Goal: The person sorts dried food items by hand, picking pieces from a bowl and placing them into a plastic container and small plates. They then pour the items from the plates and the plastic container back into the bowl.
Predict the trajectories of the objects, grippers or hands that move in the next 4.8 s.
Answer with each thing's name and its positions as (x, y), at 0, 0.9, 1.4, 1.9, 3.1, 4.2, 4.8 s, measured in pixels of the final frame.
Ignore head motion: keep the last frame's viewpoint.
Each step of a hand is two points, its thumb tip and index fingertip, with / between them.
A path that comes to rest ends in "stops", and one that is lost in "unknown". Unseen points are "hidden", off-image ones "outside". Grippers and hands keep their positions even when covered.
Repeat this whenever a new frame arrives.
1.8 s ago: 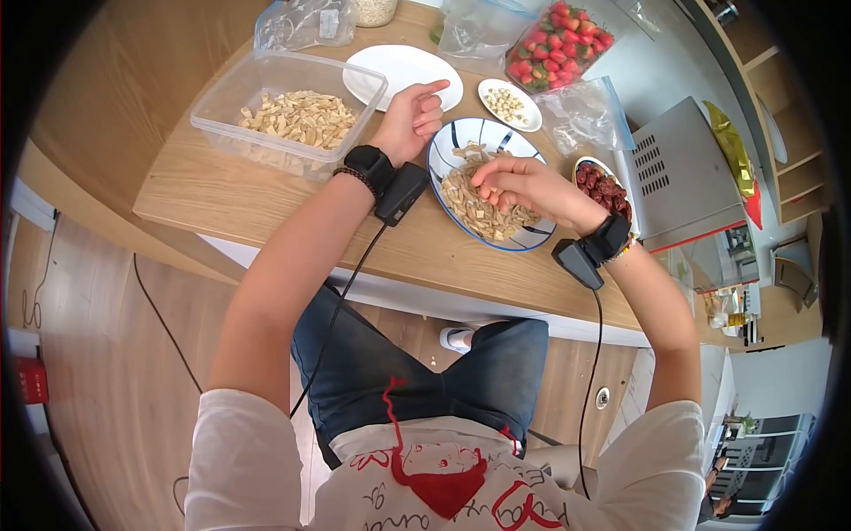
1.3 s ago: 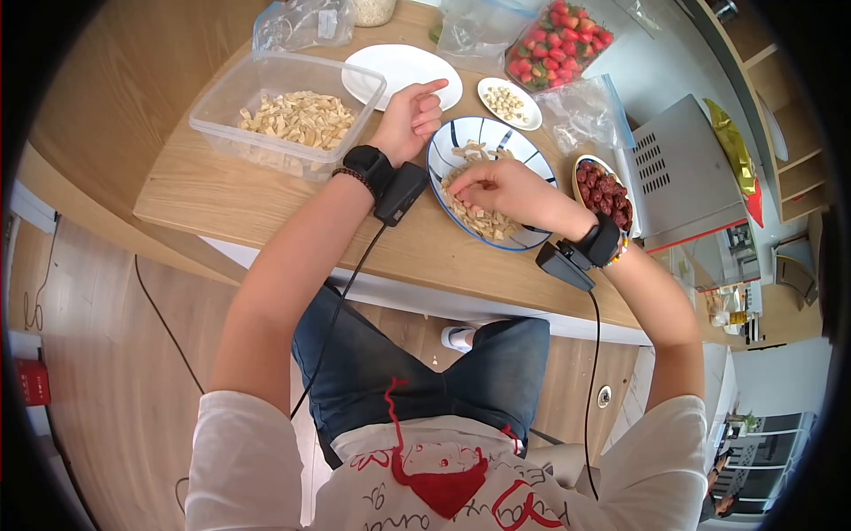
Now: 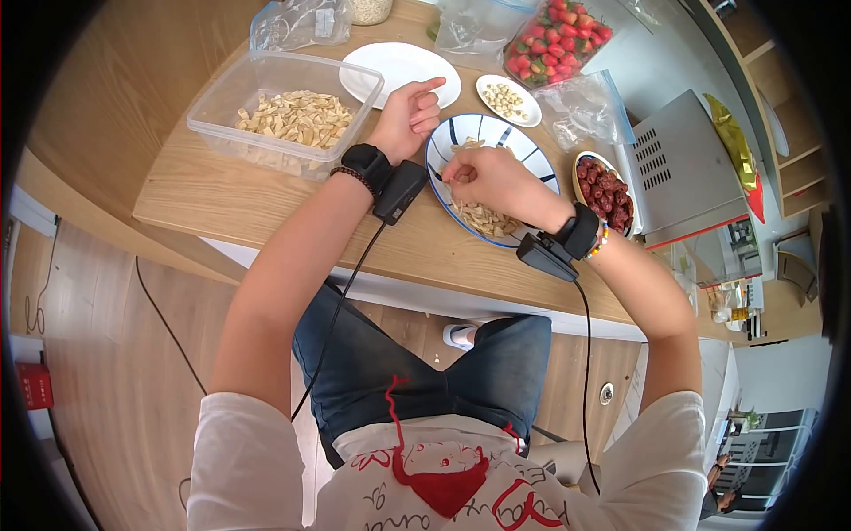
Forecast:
right hand: (455, 188)/(452, 179) (451, 188)/(450, 179) (450, 187)/(450, 180) (454, 193)/(447, 184) (428, 88)/(412, 89) (473, 216)/(464, 206) (476, 216)/(477, 209)

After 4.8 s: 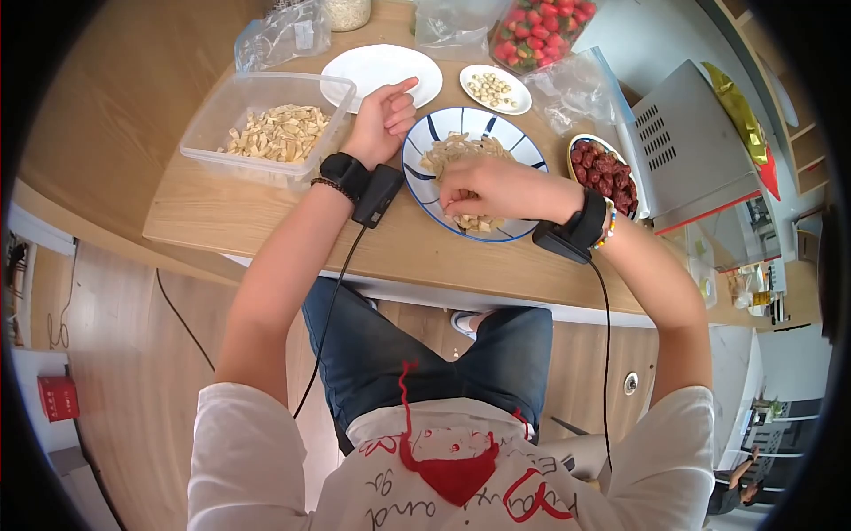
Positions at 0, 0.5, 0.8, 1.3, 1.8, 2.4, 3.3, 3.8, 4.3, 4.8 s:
left hand: (404, 85)/(417, 81) (402, 84)/(417, 82) (402, 86)/(408, 90) (424, 80)/(436, 87) (472, 230)/(476, 210) (453, 197)/(455, 189) (491, 148)/(492, 143) (453, 206)/(459, 190) (459, 189)/(463, 182) (521, 123)/(522, 104)
right hand: (454, 212)/(455, 204) (443, 128)/(447, 130) (289, 66)/(299, 60) (509, 105)/(496, 106) (501, 219)/(499, 212) (491, 216)/(494, 210) (513, 139)/(483, 146) (516, 136)/(501, 139) (520, 140)/(503, 142) (518, 140)/(486, 151)

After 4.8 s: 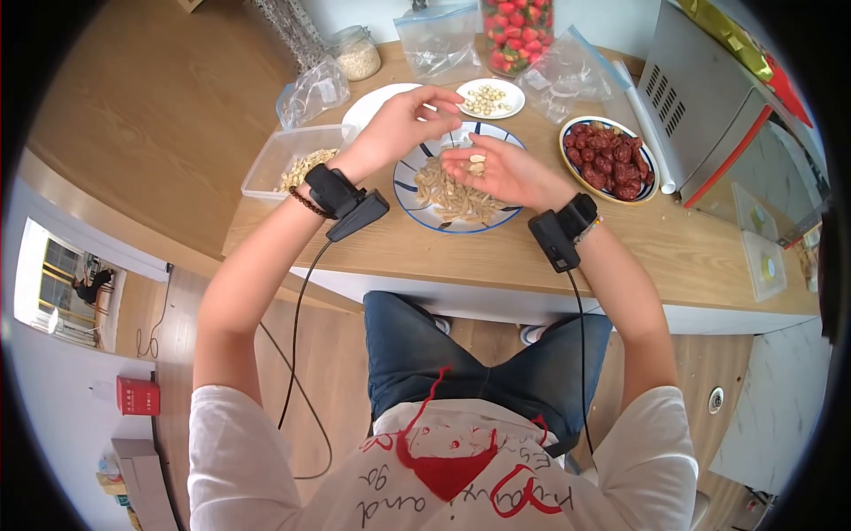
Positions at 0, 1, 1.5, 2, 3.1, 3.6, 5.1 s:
left hand: (453, 123)/(458, 106) (467, 160)/(471, 147) (473, 169)/(478, 157) (466, 168)/(471, 162) (446, 194)/(456, 183) (445, 150)/(449, 147) (470, 220)/(468, 215)
right hand: (473, 138)/(450, 155) (485, 132)/(458, 139) (484, 128)/(456, 140) (481, 130)/(454, 146) (485, 129)/(487, 141) (491, 125)/(455, 143) (486, 130)/(492, 142)

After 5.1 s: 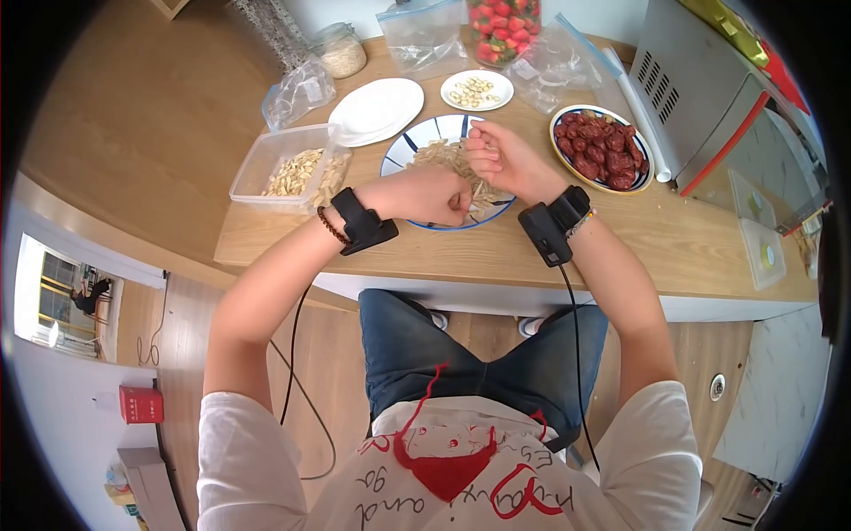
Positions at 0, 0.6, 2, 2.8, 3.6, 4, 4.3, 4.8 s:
left hand: (460, 216)/(457, 211) (447, 117)/(440, 111) (452, 131)/(446, 128) (476, 199)/(474, 195) (444, 198)/(438, 191) (439, 173)/(440, 167) (457, 158)/(453, 144) (430, 213)/(430, 206)
right hand: (473, 123)/(479, 135) (468, 128)/(455, 143) (477, 124)/(472, 135) (482, 119)/(485, 130) (471, 127)/(476, 138) stops

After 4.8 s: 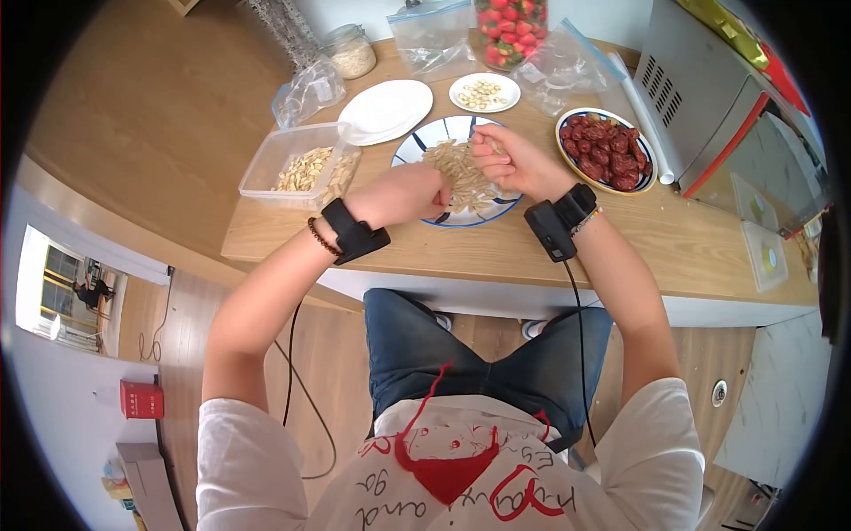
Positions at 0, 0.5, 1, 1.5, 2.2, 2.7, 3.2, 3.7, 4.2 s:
left hand: (438, 210)/(438, 204) (430, 195)/(435, 190) (434, 218)/(439, 213) (425, 218)/(433, 215) (430, 174)/(426, 166) (426, 191)/(425, 185) (456, 139)/(453, 130) (417, 196)/(418, 193) (465, 124)/(458, 116)

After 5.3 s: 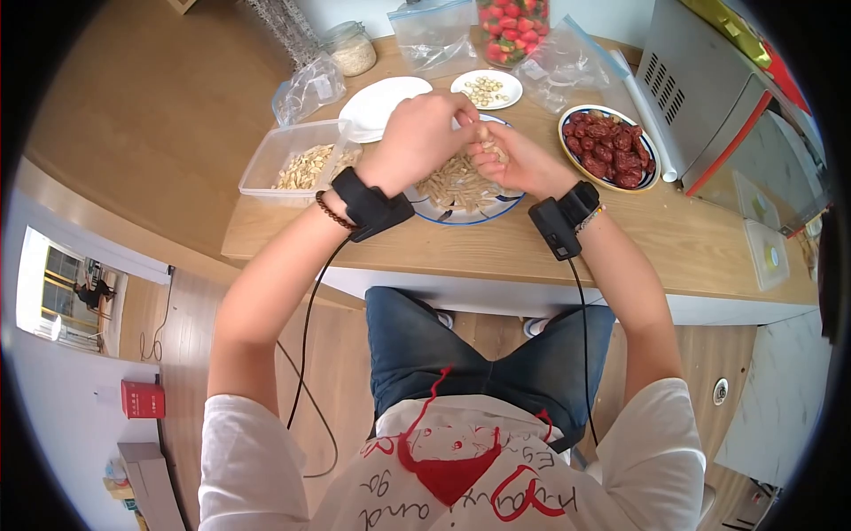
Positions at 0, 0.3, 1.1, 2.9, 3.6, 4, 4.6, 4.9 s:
left hand: (475, 127)/(463, 119) (456, 182)/(458, 172) (435, 178)/(431, 171) (440, 182)/(440, 180) (478, 125)/(470, 117) (437, 184)/(438, 179) (437, 186)/(434, 178) (445, 144)/(438, 135)

